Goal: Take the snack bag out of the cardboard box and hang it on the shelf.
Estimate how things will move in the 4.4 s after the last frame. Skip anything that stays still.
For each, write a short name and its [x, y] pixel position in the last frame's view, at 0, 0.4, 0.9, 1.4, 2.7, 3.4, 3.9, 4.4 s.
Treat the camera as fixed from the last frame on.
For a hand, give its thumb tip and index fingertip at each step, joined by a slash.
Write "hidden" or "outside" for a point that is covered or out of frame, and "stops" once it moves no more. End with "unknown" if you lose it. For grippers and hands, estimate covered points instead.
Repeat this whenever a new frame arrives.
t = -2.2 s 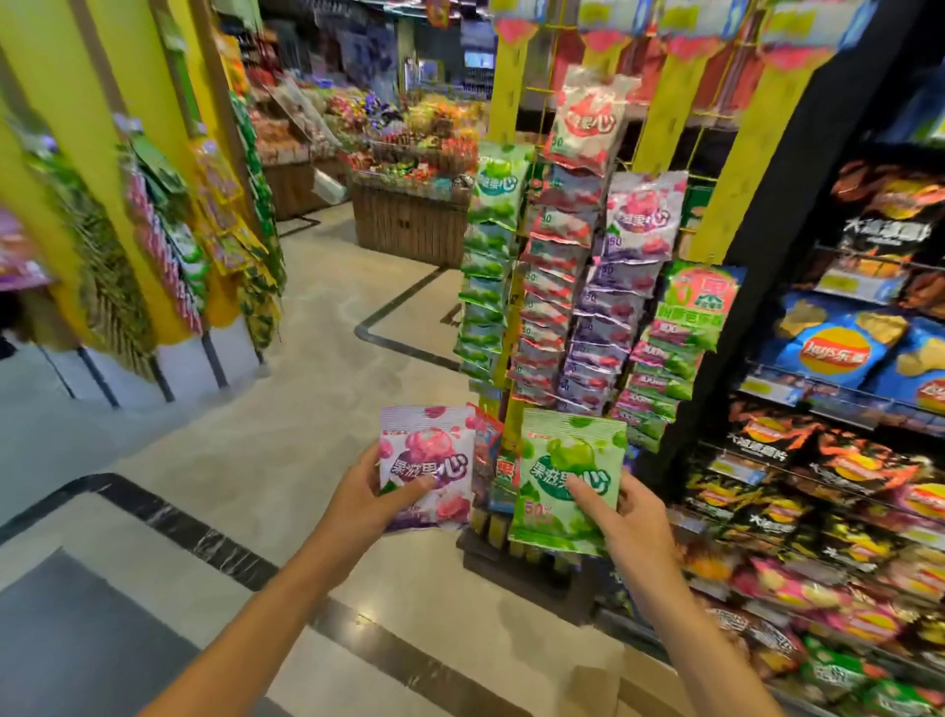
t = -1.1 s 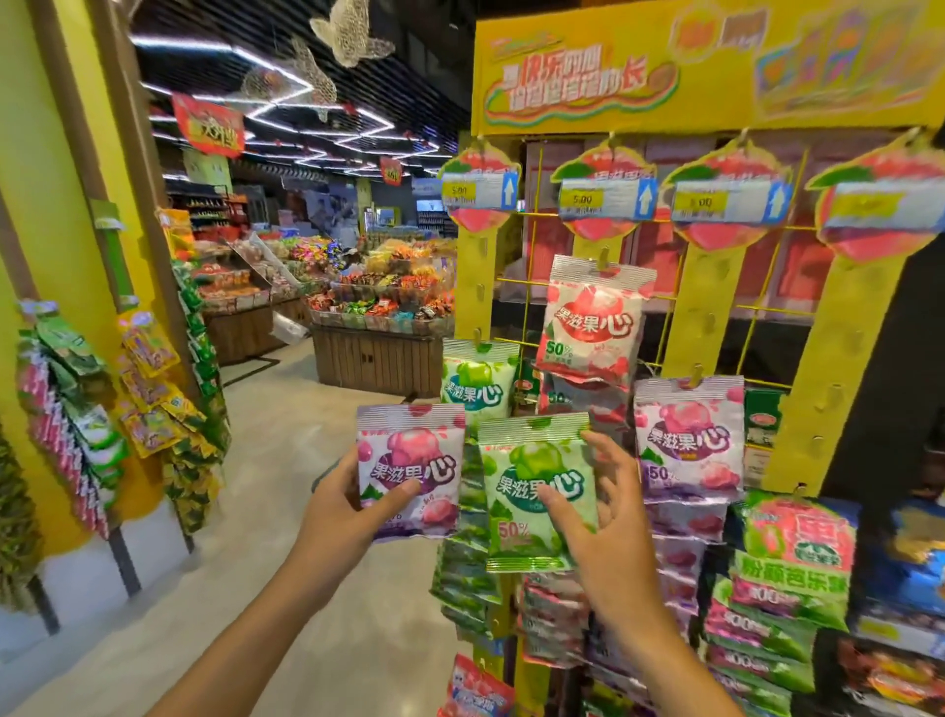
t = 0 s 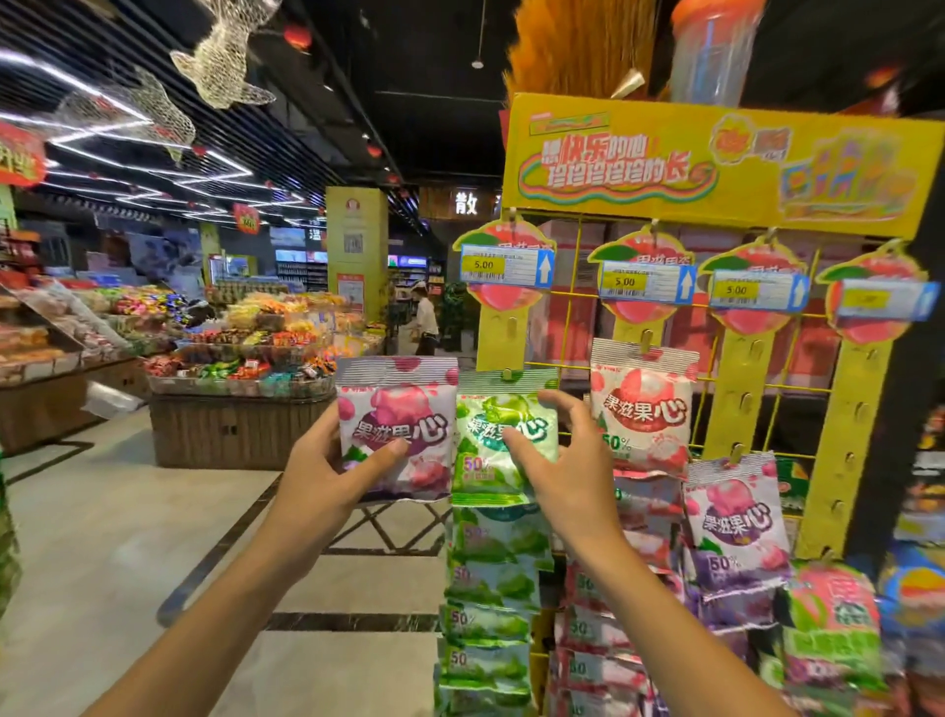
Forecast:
purple candy bag: [396, 427] [412, 432] [510, 449] [789, 470] [759, 451] [759, 473] stops
left hand: [404, 446]/[392, 400] [418, 455]/[410, 405] [511, 474]/[504, 414] [817, 498]/[795, 442] [745, 399]/[739, 368] [753, 444]/[739, 360] [797, 531]/[778, 453] outside/[728, 705]
right hand: [506, 428]/[535, 393] [501, 462]/[536, 403] [538, 473]/[567, 408] [834, 497]/[829, 465] [796, 458]/[789, 436] [799, 502]/[788, 441] [882, 573]/[854, 511] outside

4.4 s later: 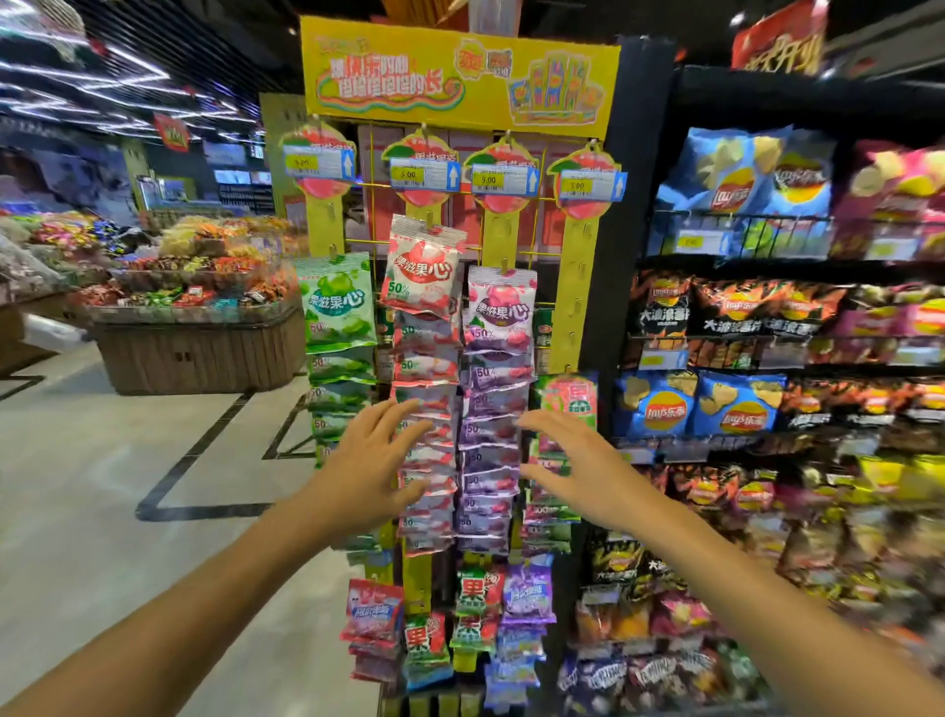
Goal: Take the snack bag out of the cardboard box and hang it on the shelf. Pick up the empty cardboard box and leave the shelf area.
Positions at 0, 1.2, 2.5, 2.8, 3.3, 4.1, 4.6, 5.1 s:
open cardboard box: hidden outside outside outside outside outside outside [916, 629]
left hand: [434, 479]/[431, 423] outside outside outside outside outside outside/[761, 711] outside/[826, 604]
right hand: [521, 464]/[515, 418] outside outside outside outside outside outside outside

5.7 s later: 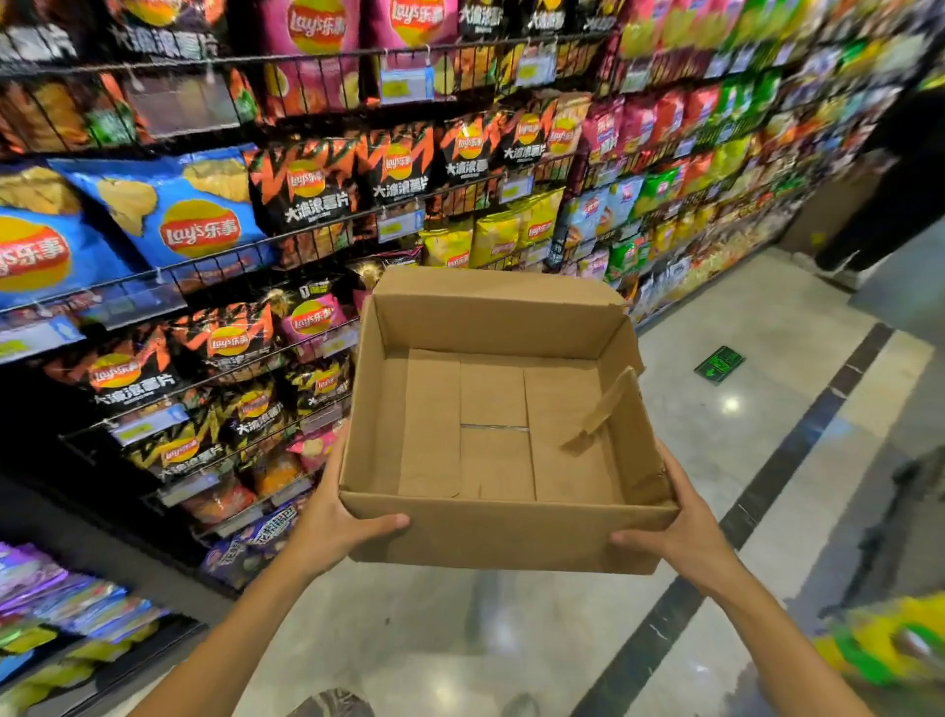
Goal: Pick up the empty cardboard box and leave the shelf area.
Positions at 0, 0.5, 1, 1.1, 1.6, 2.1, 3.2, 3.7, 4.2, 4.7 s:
open cardboard box: [499, 421] [694, 330] [744, 260] [746, 242] [803, 219] [887, 199] outside outside outside outside
left hand: [408, 525]/[358, 419] [600, 385]/[565, 295] [652, 302]/[639, 236] [658, 283]/[649, 222] [721, 246]/[717, 202] [811, 213]/[808, 175] [920, 192]/[933, 163] outside outside outside
right hand: [608, 538]/[643, 440] [763, 447]/[819, 381] [794, 363]/[859, 314] [791, 343]/[856, 297] [824, 314]/[893, 284] [894, 285]/outside outside outside outside outside

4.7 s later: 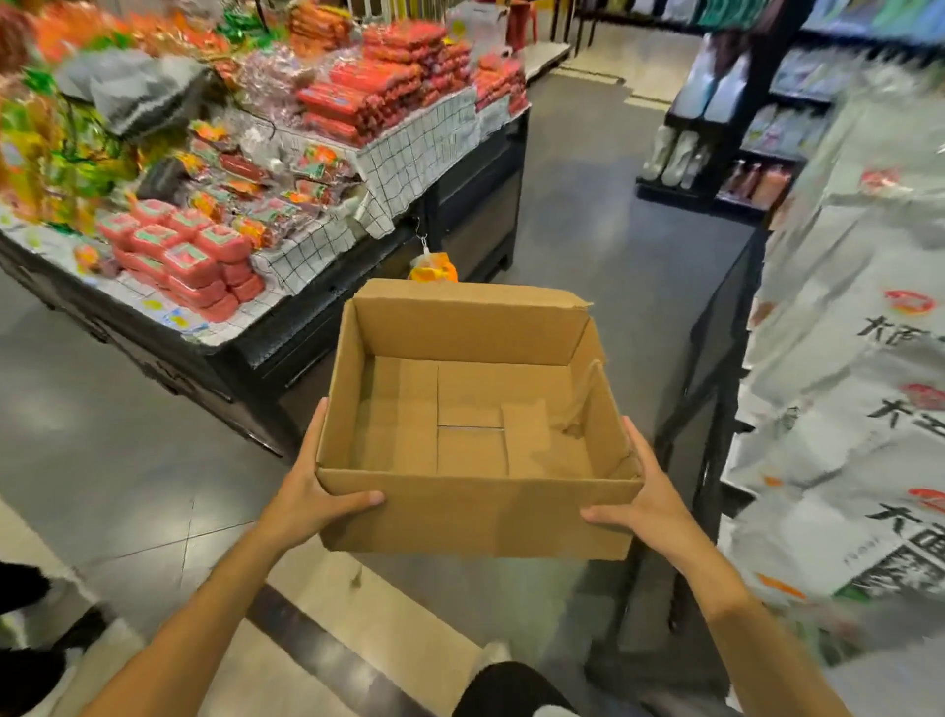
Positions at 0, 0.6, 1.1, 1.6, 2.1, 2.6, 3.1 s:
open cardboard box: [475, 421] [519, 261] [571, 213] [642, 179] [650, 165] [634, 216] [610, 302]
left hand: [383, 496]/[331, 394] [447, 292]/[434, 234] [502, 235]/[501, 188] [582, 192]/[576, 152] [599, 175]/[596, 145] [600, 216]/[592, 197] [579, 299]/[576, 284]
right hand: [585, 516]/[620, 419] [584, 340]/[623, 279] [612, 275]/[660, 237] [677, 227]/[720, 205] [680, 197]/[718, 186] [662, 247]/[688, 241] [634, 326]/[653, 318]

